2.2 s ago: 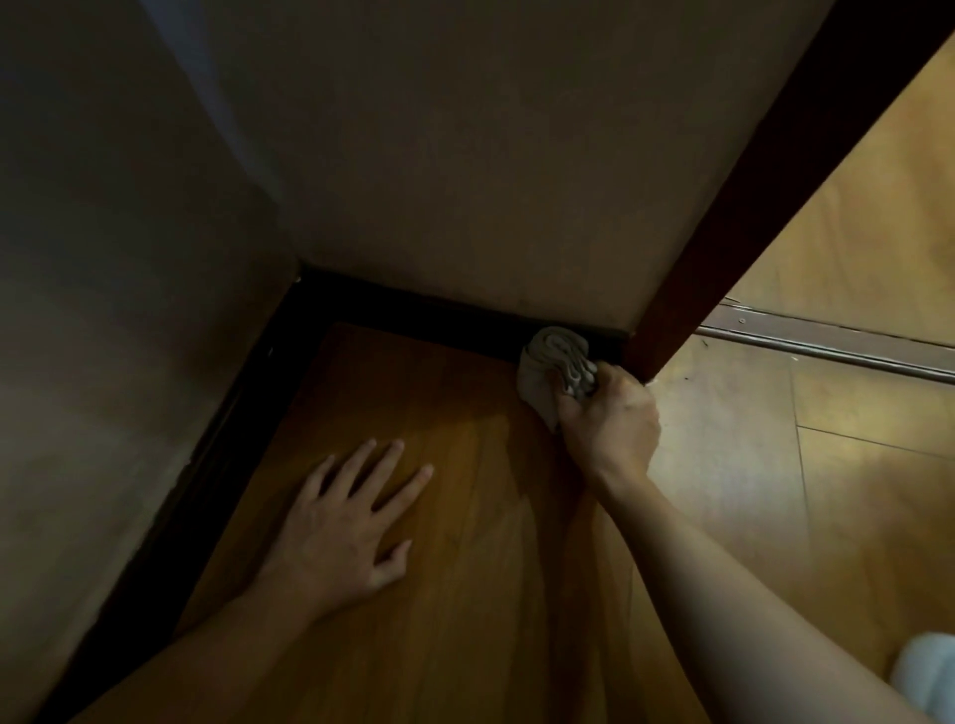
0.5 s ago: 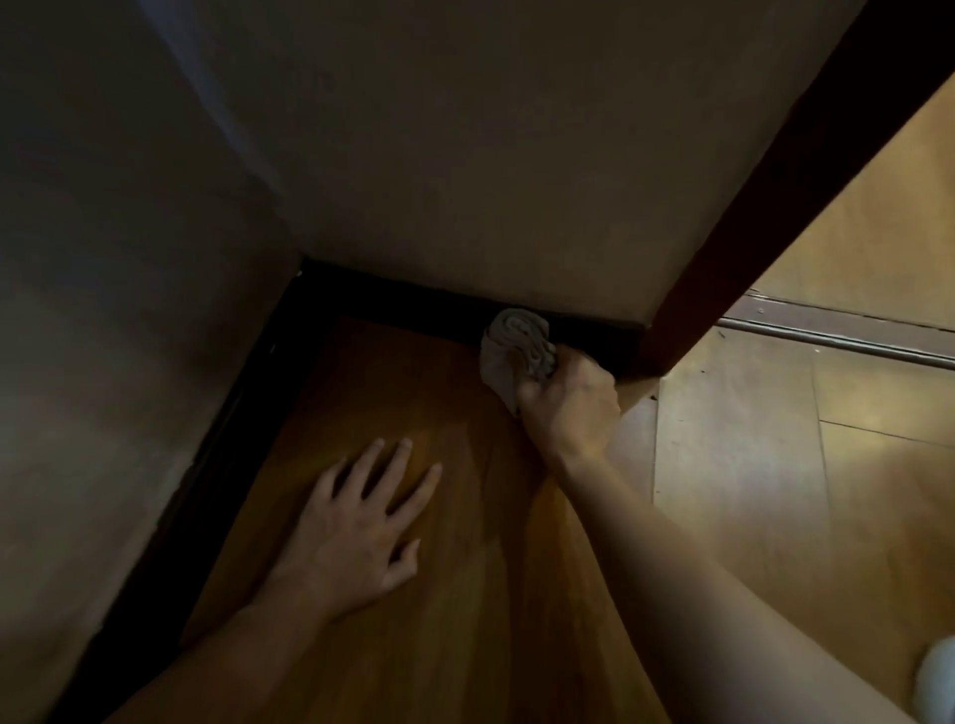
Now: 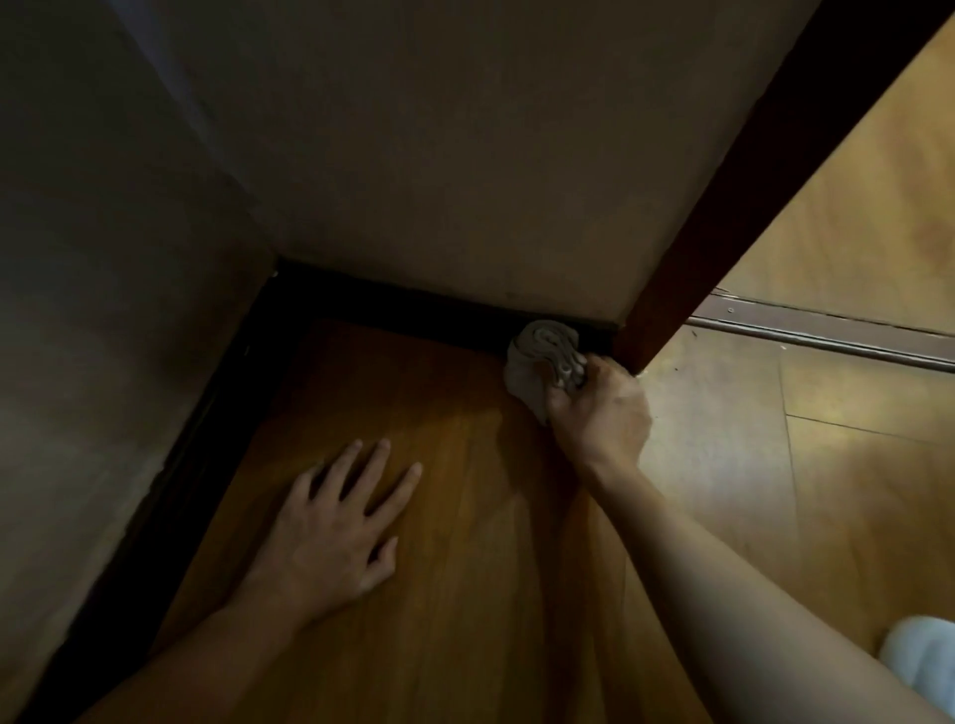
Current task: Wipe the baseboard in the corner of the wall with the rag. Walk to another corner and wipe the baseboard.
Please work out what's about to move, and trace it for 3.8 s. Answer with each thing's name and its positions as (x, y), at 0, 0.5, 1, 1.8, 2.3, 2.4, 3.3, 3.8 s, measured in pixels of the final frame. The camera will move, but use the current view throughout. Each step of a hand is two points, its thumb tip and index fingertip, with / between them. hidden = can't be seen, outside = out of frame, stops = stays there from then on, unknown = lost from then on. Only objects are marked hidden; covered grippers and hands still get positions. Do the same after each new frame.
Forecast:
folded gray rag: (543, 366) (566, 369) (591, 408) hidden hidden hidden hidden hidden
left hand: (392, 546)/(394, 484) (399, 527)/(395, 487) (426, 492)/(415, 420) unknown
right hand: (551, 368)/(567, 376) (575, 373)/(588, 384) (594, 408)/(605, 399) unknown

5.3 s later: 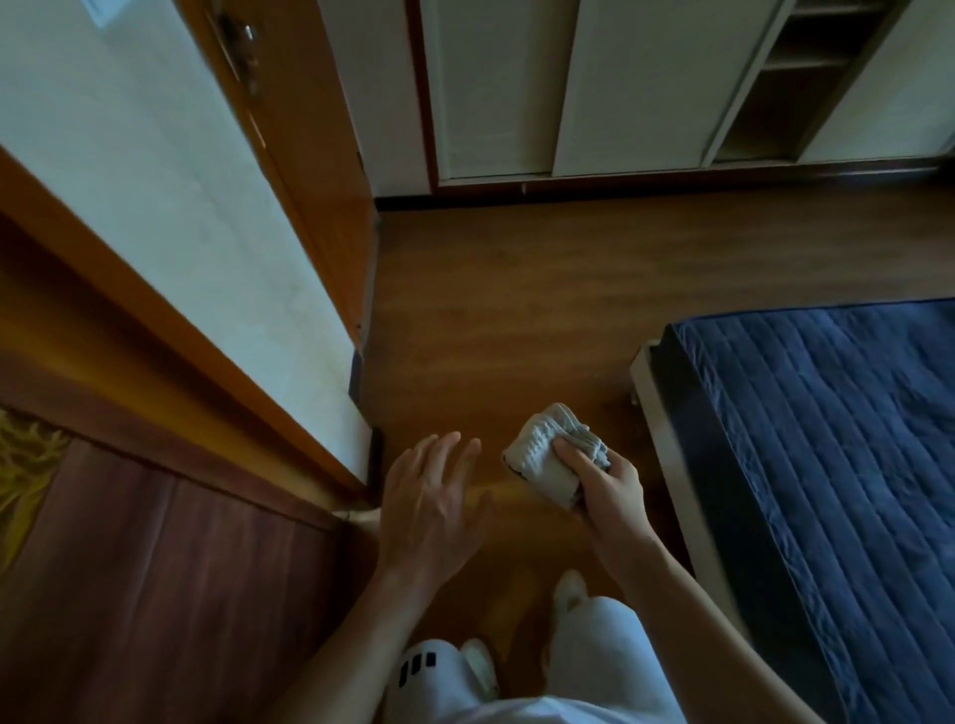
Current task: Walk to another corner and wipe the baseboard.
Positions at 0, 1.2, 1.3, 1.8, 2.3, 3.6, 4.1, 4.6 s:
folded gray rag: (554, 454) (532, 179) (517, 166) (444, 137) (398, 154) (403, 437) (398, 460) (383, 477)
left hand: (492, 483)/(472, 450) (498, 205)/(472, 201) (487, 199)/(462, 190) (434, 169)/(407, 168) (420, 169)/(402, 193) (447, 448)/(438, 470) (452, 483)/(446, 503) (452, 489)/(448, 510)
right hand: (556, 445)/(554, 441) (531, 170)/(531, 180) (515, 157)/(516, 167) (441, 128)/(440, 137) (395, 145)/(405, 162) (406, 437)/(396, 440) (400, 459)/(394, 459) (384, 477)/(381, 474)

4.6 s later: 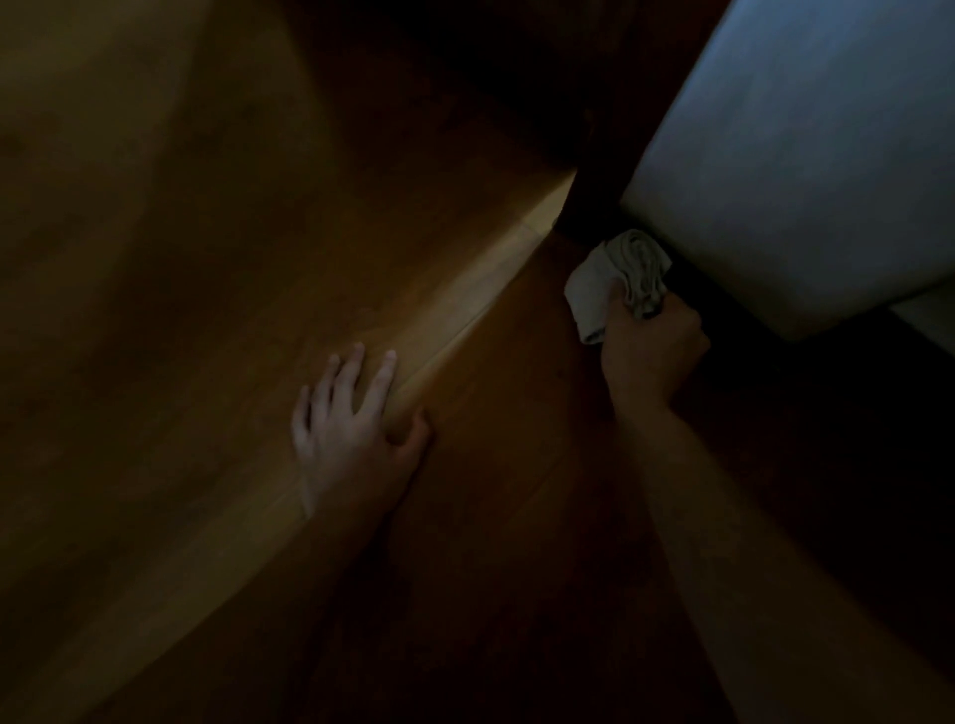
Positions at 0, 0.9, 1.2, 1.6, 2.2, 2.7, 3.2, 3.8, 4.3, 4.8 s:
folded gray rag: (616, 284) (630, 291) (646, 304) (662, 321) (674, 329) (672, 327) (706, 362) (699, 354) (666, 321) (716, 371)
right hand: (616, 279)/(630, 293) (629, 290)/(636, 315) (647, 306)/(658, 341) (661, 326)/(669, 355) (677, 338)/(684, 370) (677, 339)/(682, 362) (706, 367)/(713, 393) (698, 361)/(706, 384) (666, 329)/(671, 357) (718, 376)/(723, 413)

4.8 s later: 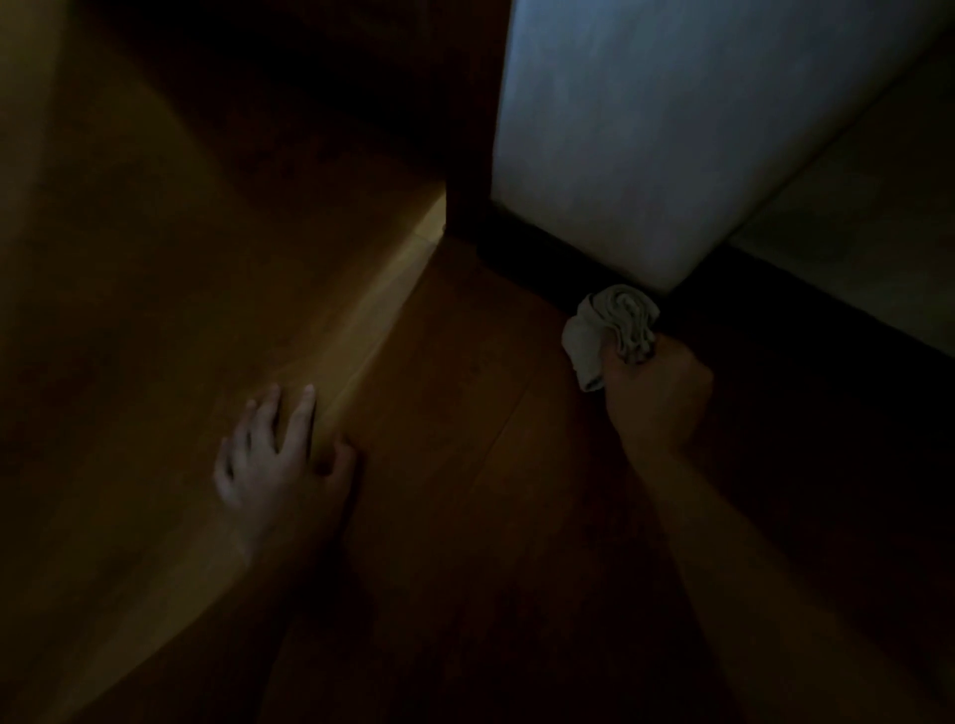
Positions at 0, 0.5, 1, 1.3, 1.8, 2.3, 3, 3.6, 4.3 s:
folded gray rag: (609, 334) (617, 336) (640, 347) (691, 372) (718, 307) (702, 302) (698, 316) (730, 337) (737, 314)
left hand: (339, 438)/(301, 392) (342, 442)/(303, 395) (340, 443)/(303, 395) (341, 442)/(305, 397) (534, 503)/(509, 430) (581, 516)/(553, 440) (595, 519)/(558, 437) (615, 504)/(574, 421) (625, 502)/(587, 417)
right hand: (611, 338)/(622, 371) (620, 340)/(635, 373) (637, 346)/(660, 375) (688, 378)/(704, 386) (719, 318)/(729, 311) (703, 304)/(705, 300) (691, 322)/(697, 311) (731, 338)/(734, 336) (742, 312)/(744, 333)

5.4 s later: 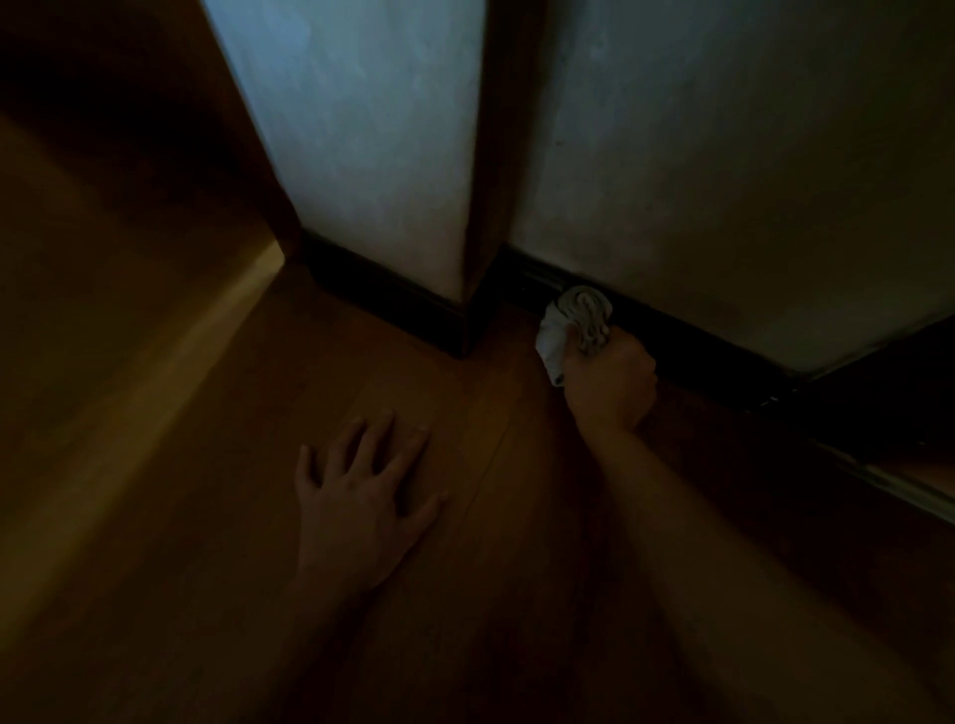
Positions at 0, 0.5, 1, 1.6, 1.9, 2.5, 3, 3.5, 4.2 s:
folded gray rag: (571, 330) (639, 362) (640, 361) (587, 337) (596, 341) (639, 360) (673, 378) (630, 356) (688, 386)
left hand: (445, 493)/(421, 422) (489, 517)/(475, 449) (491, 512)/(474, 448) (495, 514)/(479, 439) (497, 516)/(481, 440) (499, 513)/(480, 438) (501, 512)/(480, 436) (499, 511)/(479, 439) (523, 520)/(508, 451)
right hand: (572, 333)/(584, 357) (644, 371)/(657, 390) (644, 364)/(656, 389) (602, 346)/(603, 365) (606, 346)/(610, 368) (649, 369)/(655, 386) (678, 384)/(683, 401) (638, 365)/(643, 383) (695, 392)/(698, 411)

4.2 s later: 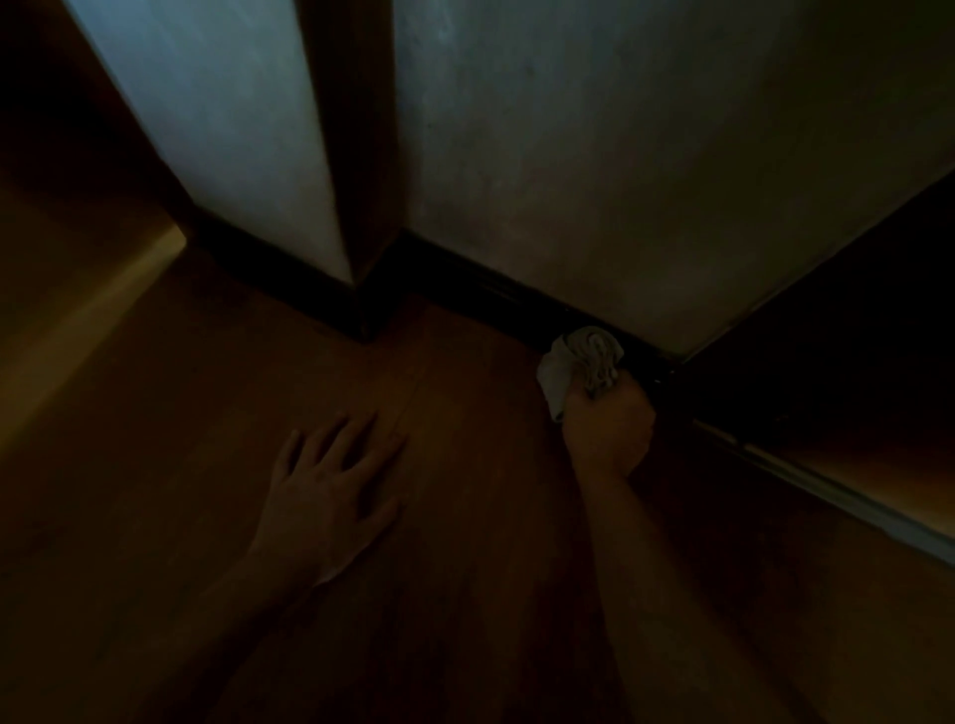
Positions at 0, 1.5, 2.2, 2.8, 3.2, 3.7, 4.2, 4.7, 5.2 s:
folded gray rag: (579, 369) (583, 371) (639, 398) (642, 400) (579, 367) (600, 378) (599, 377) (671, 385) hidden
left hand: (403, 496)/(401, 432) (411, 497)/(408, 426) (411, 499)/(405, 424) (409, 500)/(405, 424) (410, 498)/(408, 423) (413, 498)/(407, 422) (417, 492)/(410, 424) (460, 435)/(467, 377) outside
right hand: (585, 374)/(589, 393) (589, 387)/(598, 399) (646, 409)/(652, 422) (649, 412)/(657, 422) (585, 378)/(594, 390) (610, 386)/(616, 399) (606, 373)/(617, 395) (673, 382)/(684, 392) unknown

